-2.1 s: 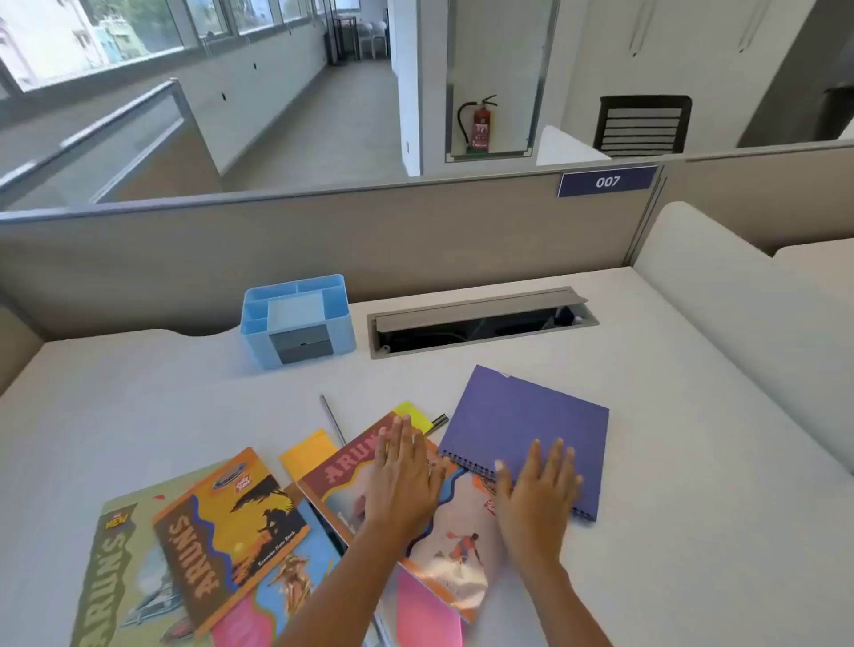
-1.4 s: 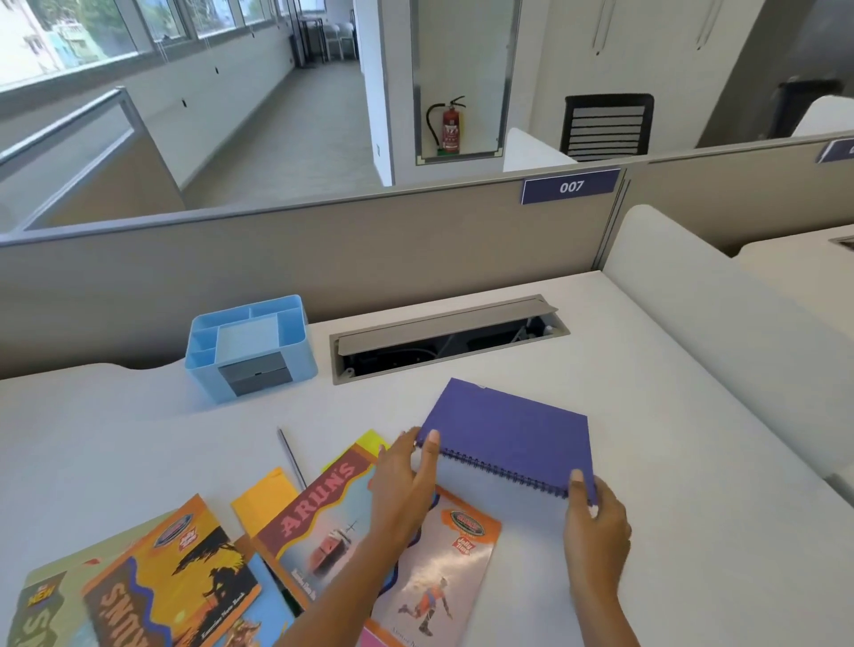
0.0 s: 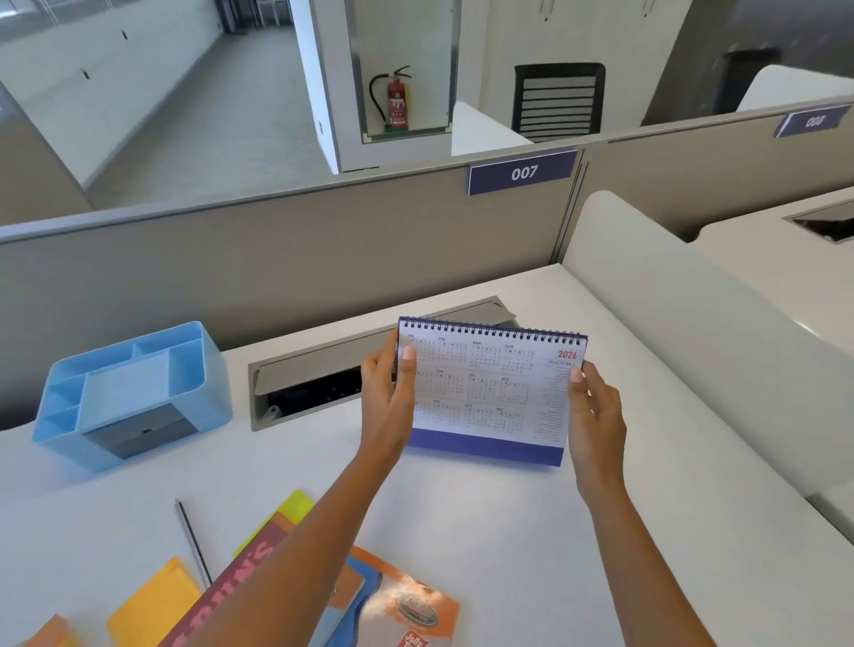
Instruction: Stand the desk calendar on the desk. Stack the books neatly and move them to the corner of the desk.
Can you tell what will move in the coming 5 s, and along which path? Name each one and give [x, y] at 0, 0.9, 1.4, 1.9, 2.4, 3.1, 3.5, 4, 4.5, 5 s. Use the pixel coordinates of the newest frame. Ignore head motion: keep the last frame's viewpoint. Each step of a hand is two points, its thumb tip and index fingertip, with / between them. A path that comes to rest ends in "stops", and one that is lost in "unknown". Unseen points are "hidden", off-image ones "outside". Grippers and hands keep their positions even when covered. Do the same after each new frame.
purple spiral desk calendar: [488, 390] [483, 402] [483, 410] [482, 406] [472, 400] stops
orange and brown notebook: [51, 634] [51, 634] [51, 634] [51, 634] [51, 634] [51, 634] [51, 634] outside outside outside
left hand: [407, 349]/[412, 326] [399, 458]/[389, 400] [396, 477]/[385, 415] [405, 468]/[391, 416] [402, 469]/[387, 416] [335, 534]/[312, 477] outside outside outside outside
right hand: [579, 369]/[565, 359] [538, 452]/[567, 415] [529, 469]/[560, 432] [529, 462]/[554, 426] [513, 462]/[539, 424] [445, 528]/[477, 492] outside/[261, 600] outside outside outside

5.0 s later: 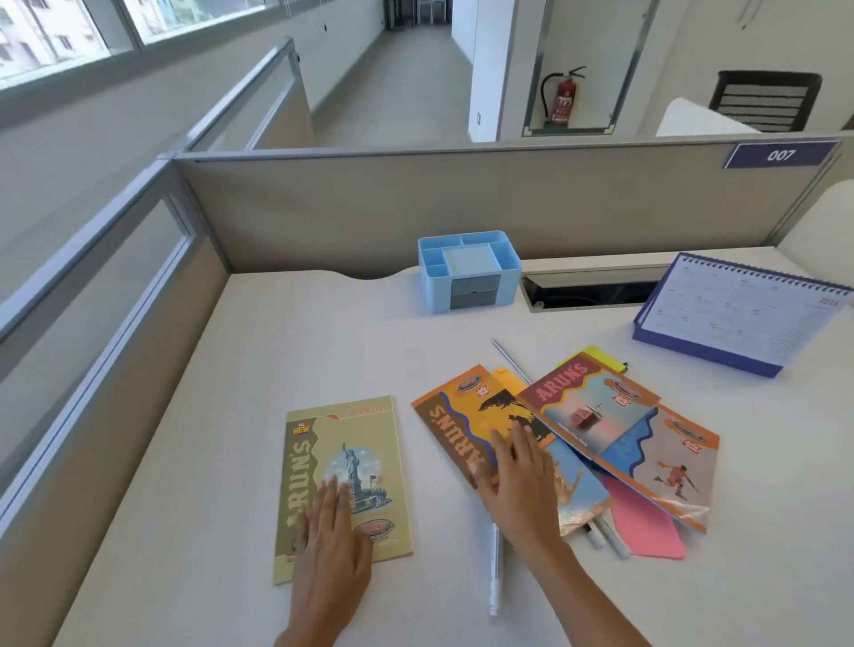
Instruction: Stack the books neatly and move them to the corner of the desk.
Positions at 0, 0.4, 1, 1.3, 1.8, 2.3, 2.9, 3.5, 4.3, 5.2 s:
green Statue of Liberty notebook: [343, 486] [335, 414] stops
orange and brown notebook: [478, 422] [469, 417] [451, 415] [381, 464] [344, 488] [340, 488] [340, 488] hidden hidden hidden
pink and blue notebook: [574, 491] [549, 494] [549, 494] [549, 494] [549, 494] [497, 472] [471, 466] [334, 492] [316, 493] [310, 486]
maroon ship-cover notebook: [587, 404] [587, 404] [587, 404] [587, 404] [587, 404] [587, 404] [587, 404] [587, 404] [587, 404] [540, 405]
left hand: [360, 527]/[342, 487] [456, 455]/[453, 437] [412, 442]/[418, 425] [332, 487]/[335, 472] [284, 508]/[286, 487] [412, 490]/[413, 469] [421, 486]/[424, 467] [287, 524]/[299, 509] [276, 514]/[286, 502] [431, 446]/[446, 467]
right hand: [477, 462]/[494, 439] [493, 437]/[520, 418] [474, 426]/[507, 399] [426, 463]/[431, 446] [397, 484]/[398, 466] [517, 476]/[563, 459] [505, 478]/[528, 461] [383, 494]/[396, 474] [374, 487]/[392, 467] [561, 482]/[551, 427]

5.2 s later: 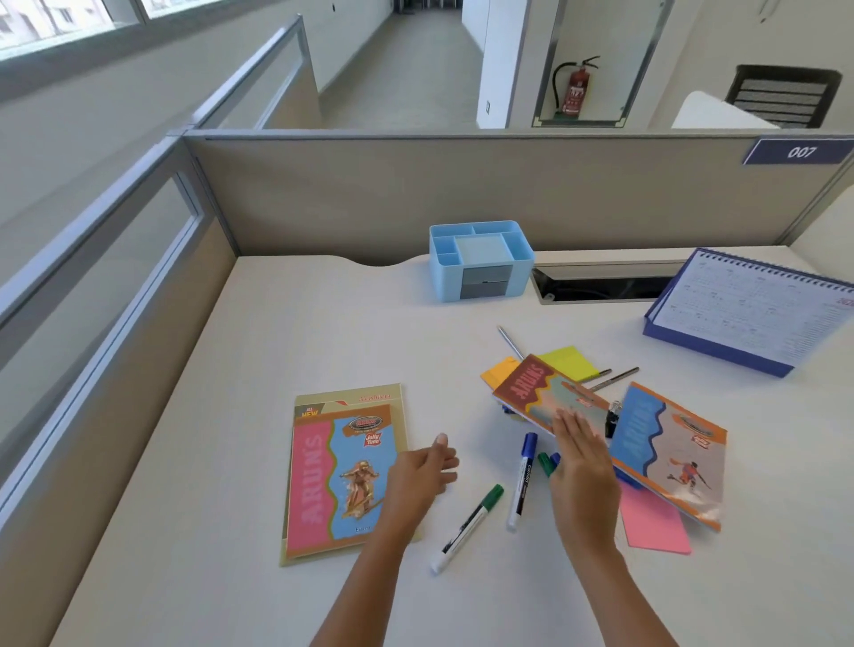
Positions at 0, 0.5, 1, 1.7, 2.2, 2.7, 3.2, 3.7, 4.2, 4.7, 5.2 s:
green Statue of Liberty notebook: [348, 398] [348, 398] [348, 398] [348, 398] [348, 398] [348, 398] [348, 398] [348, 398] [322, 388] [344, 376] [358, 383]
maroon ship-cover notebook: [552, 398] [410, 450] [350, 476] [343, 481] [343, 481] [343, 481] [343, 481] hidden hidden hidden hidden
basketball-cover notebook: [671, 451] [671, 451] [671, 451] [671, 451] [676, 448] [561, 424] [374, 472] [346, 478] [361, 471] [371, 444] [374, 449]
left hand: [442, 435]/[456, 456] [380, 465]/[386, 465] [302, 490]/[309, 491] [400, 475]/[390, 443] [488, 461]/[482, 438] [467, 435]/[473, 442] [329, 483]/[322, 484] [307, 480]/[280, 484] [327, 471]/[313, 468] [334, 461]/[323, 433] [335, 488]/[306, 446]
right hand: [571, 475]/[563, 420] [455, 520]/[424, 472] [394, 491]/[395, 471] [541, 455]/[539, 446] [694, 492]/[703, 506] [597, 483]/[605, 464] [425, 497]/[432, 481] [393, 487]/[413, 487] [396, 480]/[413, 469] [413, 445]/[425, 415] [413, 453]/[417, 430]

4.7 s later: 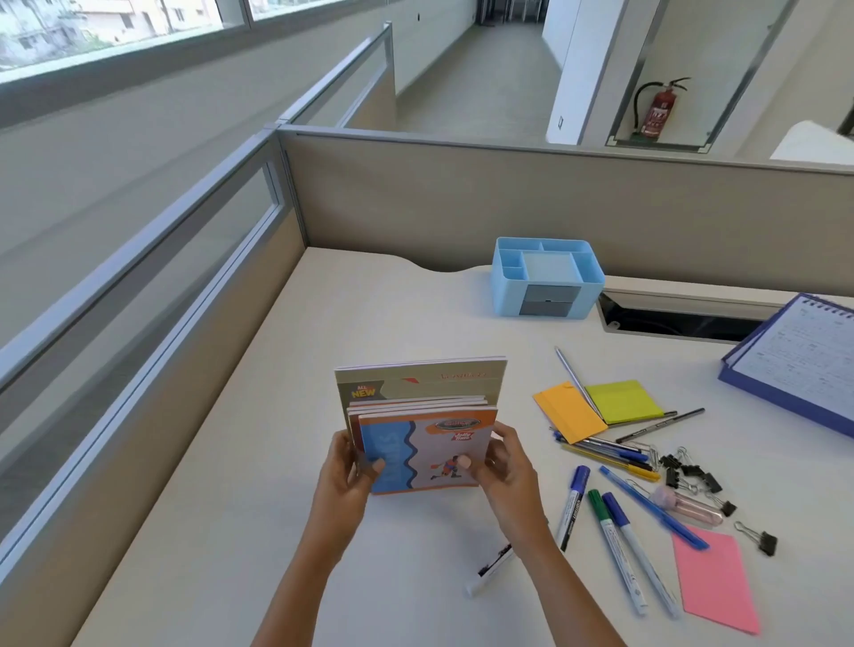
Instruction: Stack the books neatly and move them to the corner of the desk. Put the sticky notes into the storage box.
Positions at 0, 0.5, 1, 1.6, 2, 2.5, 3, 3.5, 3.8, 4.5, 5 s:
green Statue of Liberty notebook: [420, 382] [415, 394] [410, 384] [417, 325] [408, 302] [375, 268] stops
basketball-cover notebook: [423, 451] [422, 456] [418, 450] [417, 388] [394, 346] [364, 304] stops
light blue storage box: [547, 277] [547, 277] [547, 277] [547, 277] [547, 277] [547, 277] [547, 277] [547, 277] [546, 275] [493, 304] [468, 375]
left hand: [381, 460]/[375, 432] [377, 487]/[354, 440] [371, 481]/[367, 455] [380, 405]/[368, 404] [358, 353]/[347, 351] [329, 312]/[322, 314] [390, 303]/[381, 293] [493, 289]/[487, 288] [501, 267]/[504, 274] [440, 296]/[448, 307] [399, 374]/[414, 373]
right hand: [461, 458]/[477, 430] [460, 467]/[468, 444] [457, 462]/[465, 445] [441, 394]/[452, 400] [415, 351]/[435, 359] [383, 307]/[402, 314] [441, 317]/[453, 317] [601, 315]/[605, 309] [612, 295]/[608, 287] [556, 338]/[543, 321] [538, 427]/[531, 403]

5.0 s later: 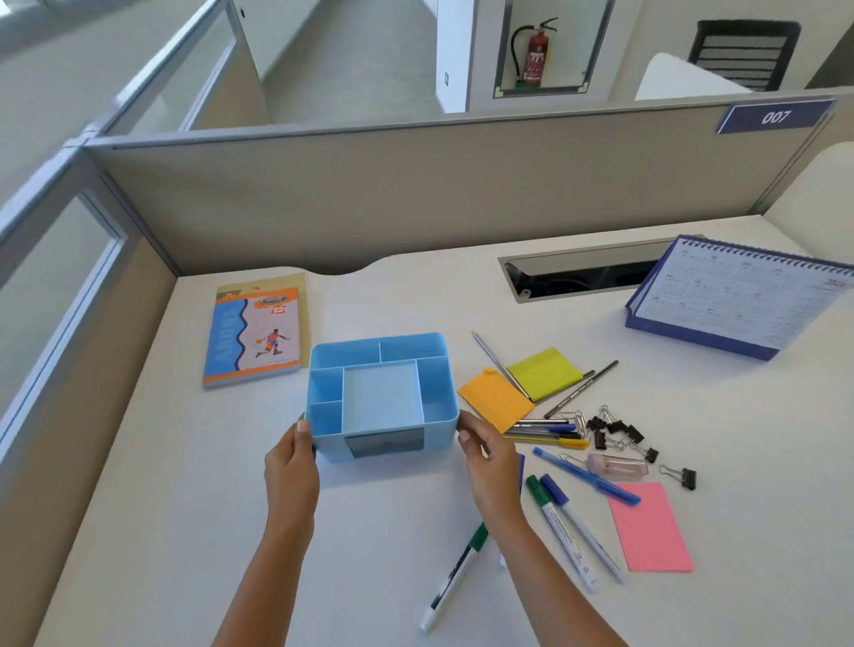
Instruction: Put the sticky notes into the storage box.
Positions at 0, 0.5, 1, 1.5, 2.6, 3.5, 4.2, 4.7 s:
light blue storage box: [382, 396] [379, 442] stops
pink sticky note pad: [650, 528] [650, 528] [646, 527] [657, 528] [406, 359] [411, 377] stops
lime green sticky note pad: [544, 374] [544, 374] [544, 374] [544, 374] [544, 374] [540, 374] [526, 364] [431, 344]
left hand: [301, 420]/[322, 410] [289, 487]/[297, 469] [491, 524]/[493, 486] [537, 572]/[529, 548] [382, 358]/[377, 352] [484, 340]/[486, 333] [500, 352]/[497, 333] [400, 340]/[395, 329]
right hand: [465, 432]/[454, 409] [487, 478]/[487, 453] [631, 545]/[684, 538] [637, 541]/[654, 518] [425, 354]/[423, 346] [542, 371]/[574, 358] [521, 349]/[524, 340] [452, 336]/[447, 328]

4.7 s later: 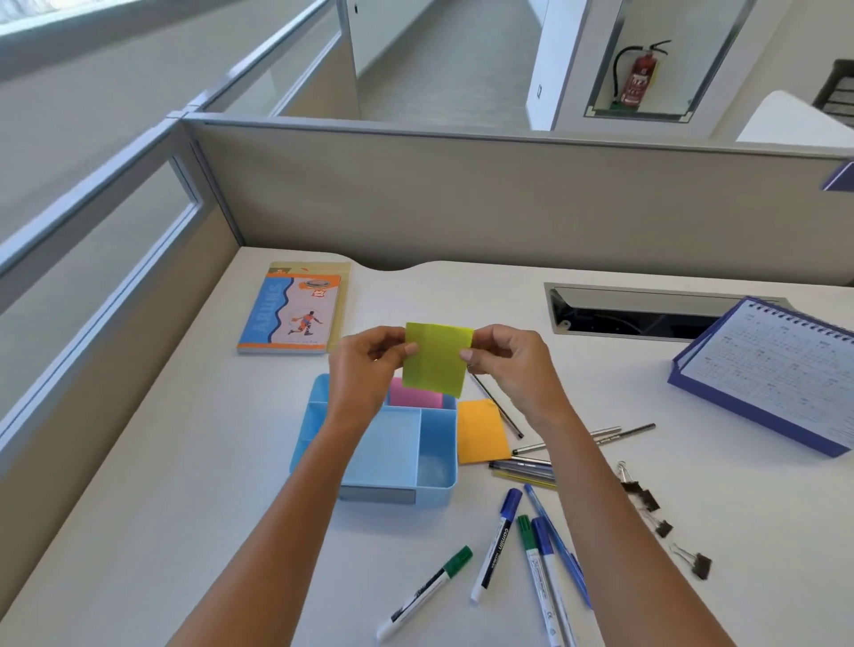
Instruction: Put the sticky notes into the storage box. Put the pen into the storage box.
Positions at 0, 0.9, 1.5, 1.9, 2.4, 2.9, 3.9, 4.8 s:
lime green sticky note pad: [436, 358] [415, 391] [427, 390] [427, 390] [427, 390] [427, 390] hidden hidden
orange sticky note pad: [482, 431] [482, 431] [489, 421] [504, 445] [467, 381] [419, 376] [420, 395] [420, 395]
blue-capped marker with black label: [495, 546] [495, 546] [495, 546] [495, 546] [495, 546] [495, 546] [506, 507] [367, 407]
left hand: [413, 346]/[411, 334] [394, 368]/[395, 357] [478, 413]/[490, 403] [458, 403]/[463, 391] [440, 384]/[438, 375] [392, 374]/[391, 368] [502, 532]/[513, 520] [364, 396]/[354, 384]
right hand: [464, 353]/[461, 344] [445, 371]/[443, 363] [479, 427]/[515, 410] [509, 440]/[525, 423] [476, 382]/[478, 371] [436, 371]/[436, 366] [494, 548]/[495, 565] [468, 575]/[458, 572]

